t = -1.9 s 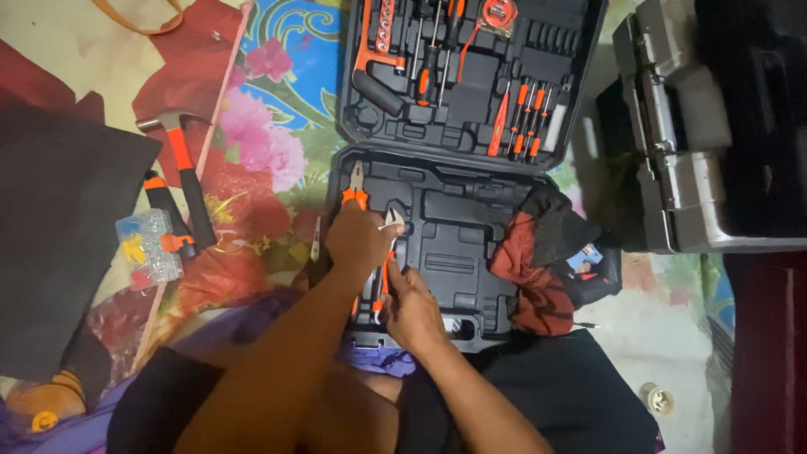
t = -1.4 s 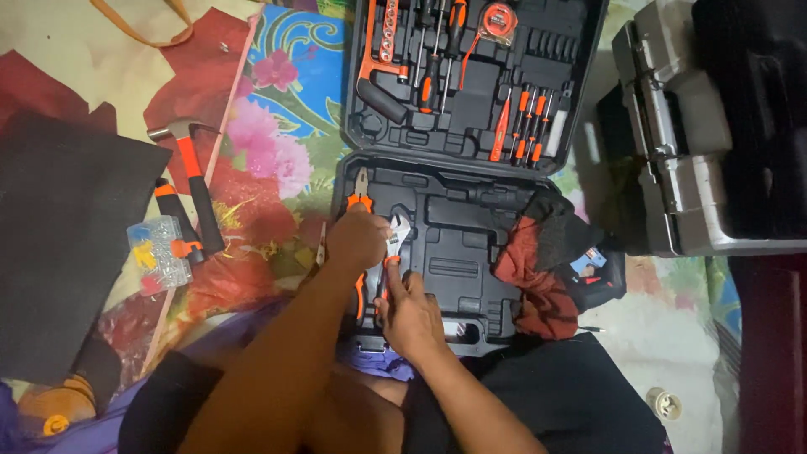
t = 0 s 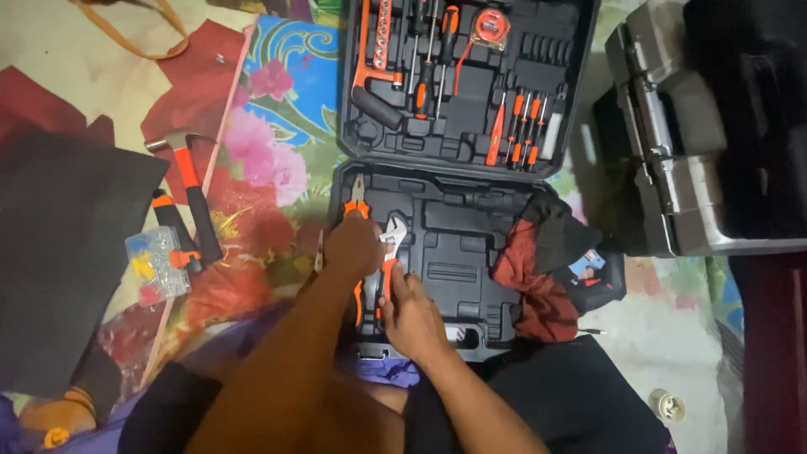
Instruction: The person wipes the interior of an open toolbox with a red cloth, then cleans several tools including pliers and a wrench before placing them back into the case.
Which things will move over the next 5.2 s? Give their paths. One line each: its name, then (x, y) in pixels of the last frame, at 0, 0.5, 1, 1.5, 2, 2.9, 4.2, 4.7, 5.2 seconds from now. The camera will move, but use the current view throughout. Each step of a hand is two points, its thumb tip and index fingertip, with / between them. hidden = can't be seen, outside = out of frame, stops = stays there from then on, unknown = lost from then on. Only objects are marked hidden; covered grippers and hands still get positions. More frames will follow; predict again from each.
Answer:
orange and black utility knife: (174, 228) (174, 228) (174, 228) (174, 228) (174, 228) (174, 228) (172, 241) (182, 237) (312, 203)
left hand: (389, 249)/(373, 236) (397, 246)/(378, 237) (391, 241)/(379, 239) (376, 238)/(363, 229) (387, 333)/(384, 261) (392, 281)/(386, 242) (191, 267)/(139, 263) (198, 251)/(182, 260) (317, 238)/(324, 233)
right hand: (385, 302)/(396, 266) (382, 303)/(395, 268) (374, 312)/(393, 269) (386, 282)/(394, 251) (397, 270)/(394, 239) (396, 236)/(412, 239) (527, 283)/(571, 259) (520, 282)/(565, 257) (559, 272)/(572, 266)

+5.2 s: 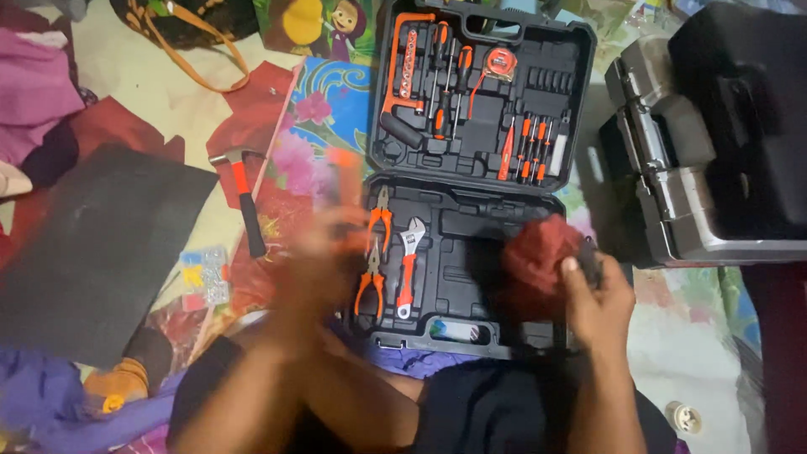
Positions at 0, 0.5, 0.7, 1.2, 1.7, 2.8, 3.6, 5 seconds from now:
orange and black utility knife: (345, 195) (477, 310) (497, 298) (423, 208) (408, 192) (362, 185) (419, 231) (395, 219)
red and black cloth: (549, 259) (497, 263) (553, 251) (449, 294) (409, 208) (393, 274) (404, 289) (422, 232)
left hand: (348, 224)/(354, 222) (473, 282)/(485, 316) (484, 282)/(500, 307) (419, 204)/(430, 205) (362, 179)/(391, 179) (347, 163)/(361, 157) (434, 242)/(442, 227) (378, 207)/(411, 203)
right hand: (563, 267)/(576, 263) (501, 262)/(513, 265) (556, 244)/(569, 242) (446, 283)/(452, 270) (383, 231)/(392, 207) (386, 270)/(396, 249) (410, 291)/(419, 266) (392, 259)/(408, 234)

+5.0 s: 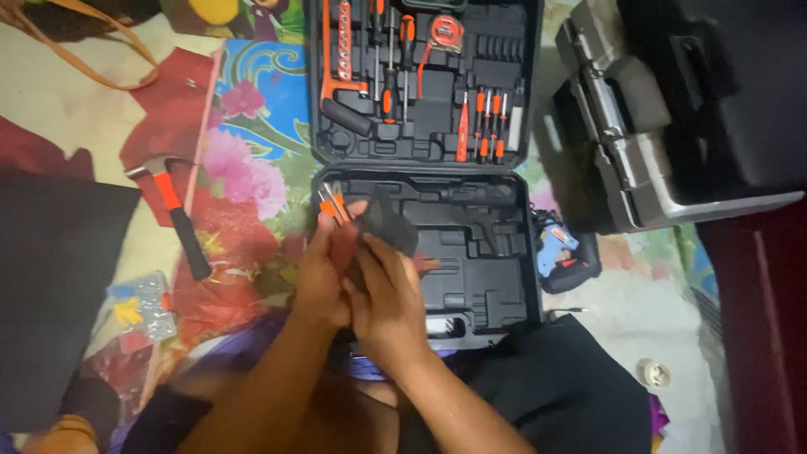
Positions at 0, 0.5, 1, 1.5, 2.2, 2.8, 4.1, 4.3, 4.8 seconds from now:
orange and black utility knife: (343, 227) (363, 246) (344, 222) (420, 287) (402, 255) (385, 188) (373, 188) (371, 187) (367, 184)
red and black cloth: (376, 237) (500, 262) (427, 289) (447, 224) (537, 246) stops
left hand: (323, 214)/(360, 204) (371, 204)/(369, 212) (314, 192)/(333, 189) (411, 254)/(432, 251) (404, 239)/(386, 236) (394, 228)/(394, 237) (409, 235)/(409, 238) (411, 237)/(409, 240) (412, 234)/(404, 233)
right hand: (343, 276)/(358, 246) (503, 260)/(504, 256) (433, 297)/(428, 273) (463, 224)/(462, 191) (413, 278)/(417, 251) (404, 190)/(404, 177) (407, 189)/(416, 188) (403, 188)/(414, 187) (393, 198)/(393, 182)

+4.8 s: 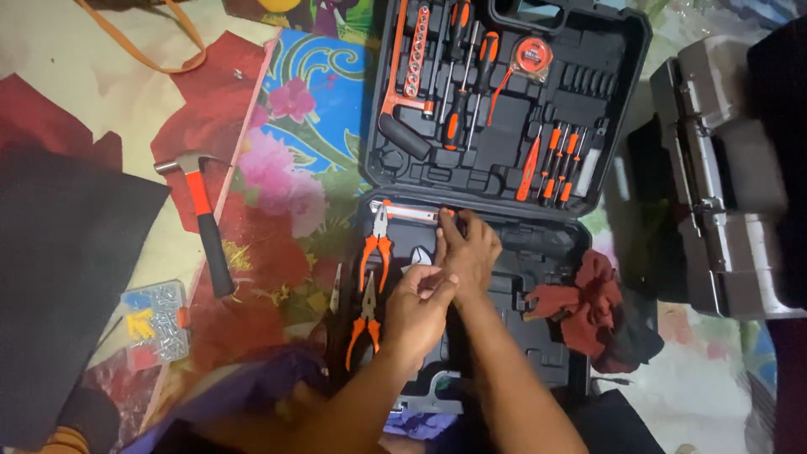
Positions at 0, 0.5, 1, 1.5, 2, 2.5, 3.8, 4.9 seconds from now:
left hand: (461, 282)/(449, 277) (439, 255)/(426, 230) (435, 253)/(415, 214) (447, 250)/(417, 206) (405, 228)/(386, 201) (366, 231)/(361, 246) (434, 265)/(413, 210) (194, 400)/(180, 347)
right hand: (441, 233)/(443, 215) (429, 237)/(432, 210) (424, 235)/(431, 210) (432, 248)/(455, 215) (437, 236)/(466, 225) (439, 213)/(456, 228) (448, 215)/(456, 230) (444, 230)/(454, 235)

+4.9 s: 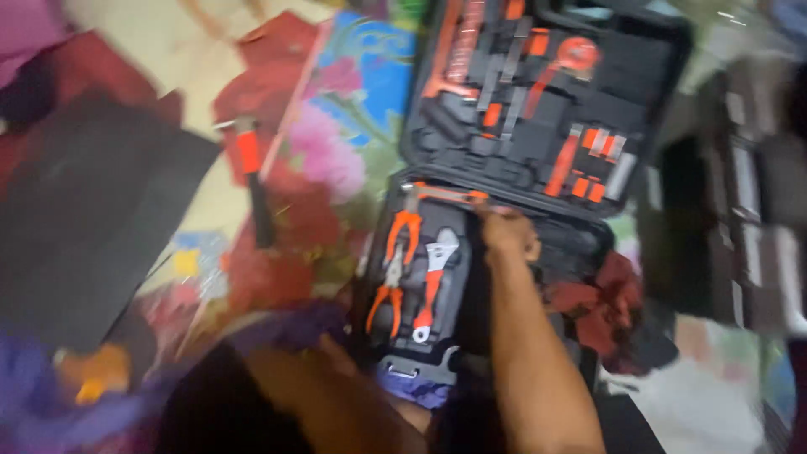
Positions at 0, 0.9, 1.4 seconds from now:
orange and black utility knife: (448, 195) (500, 230) (446, 255)
left hand: (300, 254)/(288, 218) (429, 227)/(428, 230) (453, 260)/(443, 269)
right hand: (473, 220)/(481, 226) (551, 219)/(544, 213) (444, 305)/(464, 247)

